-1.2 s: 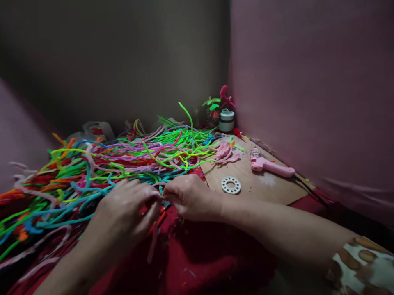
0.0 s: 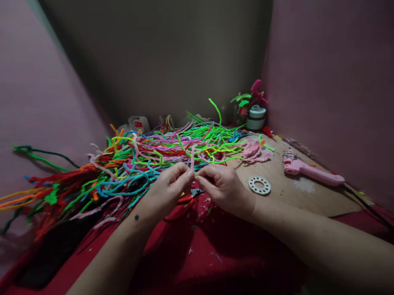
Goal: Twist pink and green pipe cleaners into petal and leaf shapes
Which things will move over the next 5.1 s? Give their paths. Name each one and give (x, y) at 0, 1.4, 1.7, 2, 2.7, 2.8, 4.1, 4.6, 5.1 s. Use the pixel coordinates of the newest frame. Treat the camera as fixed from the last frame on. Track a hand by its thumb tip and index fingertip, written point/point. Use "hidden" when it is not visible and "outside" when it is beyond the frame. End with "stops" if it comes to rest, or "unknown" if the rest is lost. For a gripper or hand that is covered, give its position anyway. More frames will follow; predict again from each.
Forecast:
pink pipe cleaner: (193, 166) (187, 168) (189, 172) (196, 181) (197, 179) (195, 183) (196, 181) (195, 181) (206, 162)
left hand: (197, 172)/(191, 184) (194, 175)/(185, 183) (195, 178)/(188, 188) (196, 179)/(192, 186) (195, 174)/(192, 182) (196, 174)/(192, 181) (198, 175)/(194, 184) (195, 175)/(191, 183) (207, 175)/(205, 184)
right hand: (198, 178)/(198, 186) (192, 177)/(197, 184) (199, 170)/(191, 166) (197, 175)/(197, 184) (194, 179)/(203, 183) (193, 179)/(203, 182) (191, 187)/(200, 197) (191, 188)/(197, 195) (201, 167)/(201, 169)

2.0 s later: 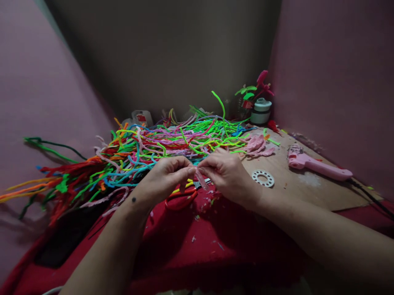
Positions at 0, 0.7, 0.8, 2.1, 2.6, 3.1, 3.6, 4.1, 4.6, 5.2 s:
pink pipe cleaner: (198, 173) (200, 171) (197, 174) (199, 173) (197, 173) (209, 154) (213, 152) (216, 149) (213, 156) (206, 161)
left hand: (199, 170)/(195, 178) (198, 165)/(194, 174) (199, 166)/(195, 173) (200, 167)/(196, 176) (197, 167)/(194, 175) (210, 167)/(208, 176) (218, 174)/(209, 180) (211, 171)/(208, 173) (207, 172)/(210, 171) (198, 172)/(201, 173)
right hand: (200, 167)/(200, 176) (197, 171)/(206, 175) (196, 170)/(205, 174) (194, 179)/(203, 188) (194, 180)/(199, 187) (204, 159)/(204, 161) (207, 155)/(211, 158) (210, 151)/(217, 153) (208, 157)/(213, 160) (208, 168)/(211, 173)

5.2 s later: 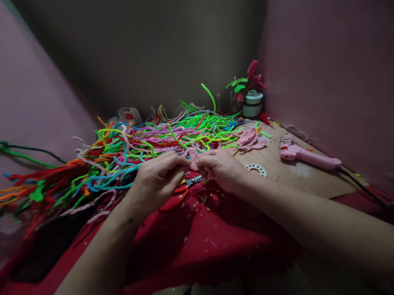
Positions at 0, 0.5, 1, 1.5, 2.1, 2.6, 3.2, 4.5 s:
pink pipe cleaner: (195, 158) (191, 161) (197, 155) (196, 154) (195, 155) (197, 155) (196, 155) (186, 154)
left hand: (186, 170)/(190, 171) (188, 172)/(186, 176) (194, 174)/(199, 162) (196, 166)/(190, 169) (196, 173)/(191, 165) (197, 176)/(194, 173) (195, 167)/(191, 173) (192, 167)/(187, 167)
right hand: (197, 165)/(201, 170) (192, 168)/(198, 177) (194, 164)/(196, 169) (195, 164)/(195, 165) (192, 161)/(196, 167) (195, 162)/(197, 165) (195, 161)/(194, 166) (189, 161)/(193, 169)

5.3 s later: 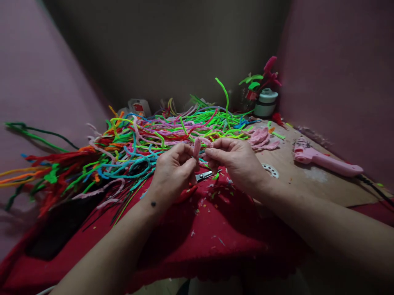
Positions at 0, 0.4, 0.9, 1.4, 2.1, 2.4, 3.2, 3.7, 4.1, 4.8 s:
pink pipe cleaner: (198, 148) (200, 151) (207, 150) (209, 155) (204, 153) (201, 160) (201, 158) (201, 156) (200, 161) (201, 173)
left hand: (198, 162)/(198, 159) (205, 162)/(204, 158) (206, 162)/(207, 161) (202, 169)/(202, 176) (207, 165)/(205, 171) (202, 155)/(202, 153) (206, 157)/(202, 164) (204, 157)/(204, 162) (202, 155)/(202, 160) (202, 165)/(199, 168)
right hand: (205, 151)/(210, 156) (201, 157)/(207, 162) (204, 148)/(206, 156) (206, 144)/(213, 158) (203, 151)/(207, 161) (200, 160)/(204, 169) (205, 163)/(205, 170) (205, 165)/(206, 172) (198, 168)/(204, 177) (198, 174)/(206, 182)

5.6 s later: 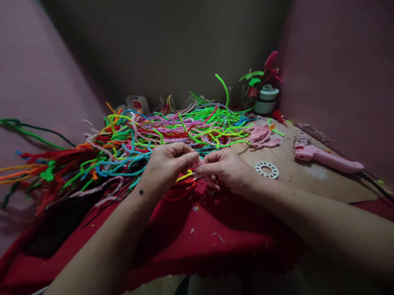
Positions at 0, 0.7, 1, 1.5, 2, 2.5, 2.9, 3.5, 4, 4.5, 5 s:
pink pipe cleaner: (200, 168) (203, 169) (201, 167) (198, 165) (200, 158) (210, 143) (213, 140) (215, 140) (201, 150) (202, 157) (202, 158)
left hand: (199, 156)/(200, 163) (203, 161)/(201, 167) (201, 158)/(199, 161) (197, 155)/(197, 157) (196, 150)/(198, 156) (193, 145)/(193, 157) (219, 157)/(213, 164) (219, 175)/(216, 175) (207, 147)/(204, 152) (203, 152)/(204, 155) (198, 147)/(200, 153)
right hand: (199, 174)/(208, 177) (194, 175)/(205, 181) (195, 170)/(204, 177) (193, 170)/(204, 178) (196, 161)/(202, 169) (205, 143)/(212, 156) (208, 144)/(212, 154) (210, 142)/(214, 153) (197, 158)/(205, 164) (198, 160)/(209, 168) (197, 160)/(206, 169)

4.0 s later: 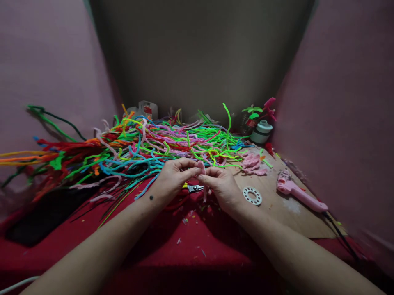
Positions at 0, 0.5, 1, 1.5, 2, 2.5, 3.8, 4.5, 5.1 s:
pink pipe cleaner: (201, 170) (201, 175) (201, 176) (204, 167) (210, 166) (200, 170) (204, 173) (209, 172) (208, 174)
left hand: (207, 169)/(203, 171) (202, 171)/(202, 174) (199, 166)/(199, 171) (200, 173)/(196, 178) (208, 173)/(204, 180) (206, 174)/(201, 181) (200, 175)/(201, 178) (202, 173)/(200, 179) (198, 180)/(195, 184)
right hand: (197, 176)/(203, 182) (198, 177)/(205, 187) (197, 177)/(202, 187) (207, 169)/(208, 177) (205, 170)/(206, 169) (203, 170)/(203, 174) (203, 174)/(207, 179) (204, 175)/(207, 180) (201, 176)/(208, 182)

